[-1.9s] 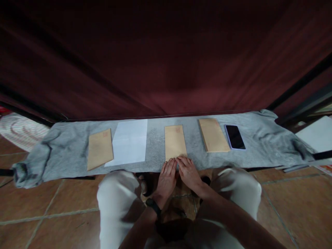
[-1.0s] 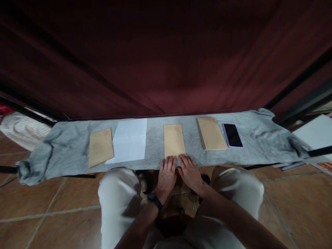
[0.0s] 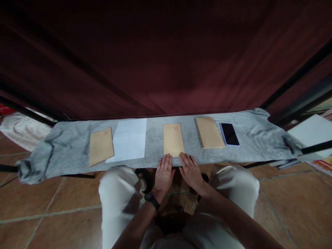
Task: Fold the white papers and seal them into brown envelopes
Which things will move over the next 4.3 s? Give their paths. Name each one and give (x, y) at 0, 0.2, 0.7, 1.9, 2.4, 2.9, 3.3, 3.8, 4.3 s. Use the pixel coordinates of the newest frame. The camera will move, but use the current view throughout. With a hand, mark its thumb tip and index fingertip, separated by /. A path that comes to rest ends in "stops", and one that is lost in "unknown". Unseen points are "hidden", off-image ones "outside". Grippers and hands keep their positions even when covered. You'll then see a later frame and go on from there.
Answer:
brown envelope: (173, 140) (173, 140) (173, 140) (173, 140) (174, 138) (189, 139) (189, 140) (183, 139) (214, 123)
left hand: (172, 169)/(172, 157) (173, 169)/(173, 157) (172, 170)/(178, 157) (166, 161)/(166, 152) unknown
right hand: (182, 167)/(179, 156) (183, 167)/(180, 156) (182, 169)/(178, 156) (183, 168)/(180, 155) (179, 162)/(179, 153) (188, 152)/(187, 153) (190, 152)/(190, 153) (195, 147)/(194, 153) (223, 139)/(220, 138)

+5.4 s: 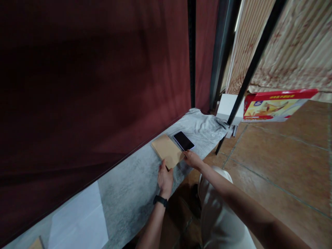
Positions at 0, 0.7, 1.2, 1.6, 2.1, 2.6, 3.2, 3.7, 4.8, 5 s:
white paper sheet: (79, 221) (79, 221) (79, 221) (79, 221) (79, 221) (79, 221) (79, 221) (79, 221) (68, 244) (66, 244)
right hand: (186, 159)/(182, 157) (186, 157)/(183, 157) (185, 155)/(182, 150) (171, 143)/(169, 139) (169, 146)/(167, 142) (171, 147)/(168, 142) (169, 150)/(166, 144) (156, 166)/(152, 163) (145, 188)/(141, 190) (146, 188)/(142, 190)

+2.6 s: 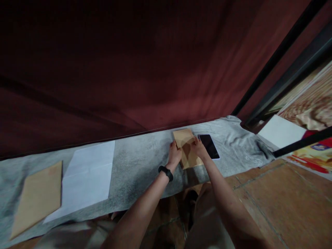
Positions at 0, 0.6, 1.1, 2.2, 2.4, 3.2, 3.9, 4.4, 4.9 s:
white paper sheet: (87, 178) (87, 178) (87, 178) (73, 185) (71, 184) (69, 188) (141, 174) (150, 164) (148, 164)
right hand: (193, 145)/(191, 138) (191, 147)/(189, 139) (172, 156)/(168, 151) (155, 172)/(150, 171) (155, 172)/(150, 171) (146, 169)/(144, 169) unknown

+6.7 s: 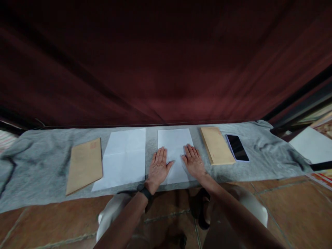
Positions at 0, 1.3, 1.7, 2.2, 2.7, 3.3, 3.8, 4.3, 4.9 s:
left hand: (173, 162)/(166, 151) (168, 179)/(174, 173) (167, 173)/(166, 175) (162, 160)/(162, 162) (166, 175)/(167, 169) (165, 161)/(165, 157) (163, 156)/(163, 160) (162, 154)/(157, 159) (159, 156)/(157, 154)
right hand: (183, 157)/(185, 147) (193, 175)/(188, 162) (197, 168)/(193, 169) (191, 153)/(188, 153) (193, 164)/(197, 169) (192, 151)/(191, 155) stops

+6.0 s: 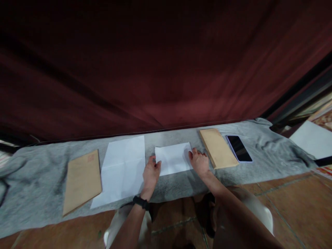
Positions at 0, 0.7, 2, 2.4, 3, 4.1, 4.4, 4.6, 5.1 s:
white paper sheet: (174, 159) (175, 158) (174, 158) (175, 158) (189, 147) (178, 169) stops
left hand: (159, 162)/(156, 158) (159, 162)/(156, 156) (168, 176)/(163, 164) (168, 176)/(163, 164) (162, 168)/(162, 165) (174, 181)/(170, 170) (175, 180)/(162, 168) (175, 181)/(159, 168) (178, 183)/(168, 168)
right hand: (191, 153)/(193, 153) (175, 165)/(173, 156) (188, 160)/(190, 150) (192, 158)/(192, 155) (192, 161)/(192, 161) (176, 173)/(171, 164) (181, 163)/(177, 154) (181, 163)/(178, 155) (172, 170)/(166, 164)

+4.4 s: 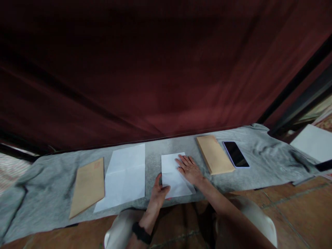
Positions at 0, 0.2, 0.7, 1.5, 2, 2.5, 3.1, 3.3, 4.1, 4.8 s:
white paper sheet: (176, 174) (177, 174) (177, 175) (177, 172) (176, 168) (174, 166) stops
left hand: (172, 186)/(162, 174) (172, 187)/(158, 175) (174, 188)/(166, 174) (170, 188)/(169, 184) (168, 189)/(170, 183) (165, 174)/(165, 174) (164, 170)/(162, 165) (165, 173)/(166, 169) (163, 171)/(165, 167) (163, 169)/(165, 165)
right hand: (179, 169)/(176, 161) (179, 169)/(176, 162) (170, 176)/(164, 170) (196, 187)/(185, 181) (191, 177)/(188, 178) (188, 168)/(187, 171) (187, 164)/(187, 165) (187, 164)/(187, 166) (186, 161)/(187, 162) (185, 160)/(187, 160)

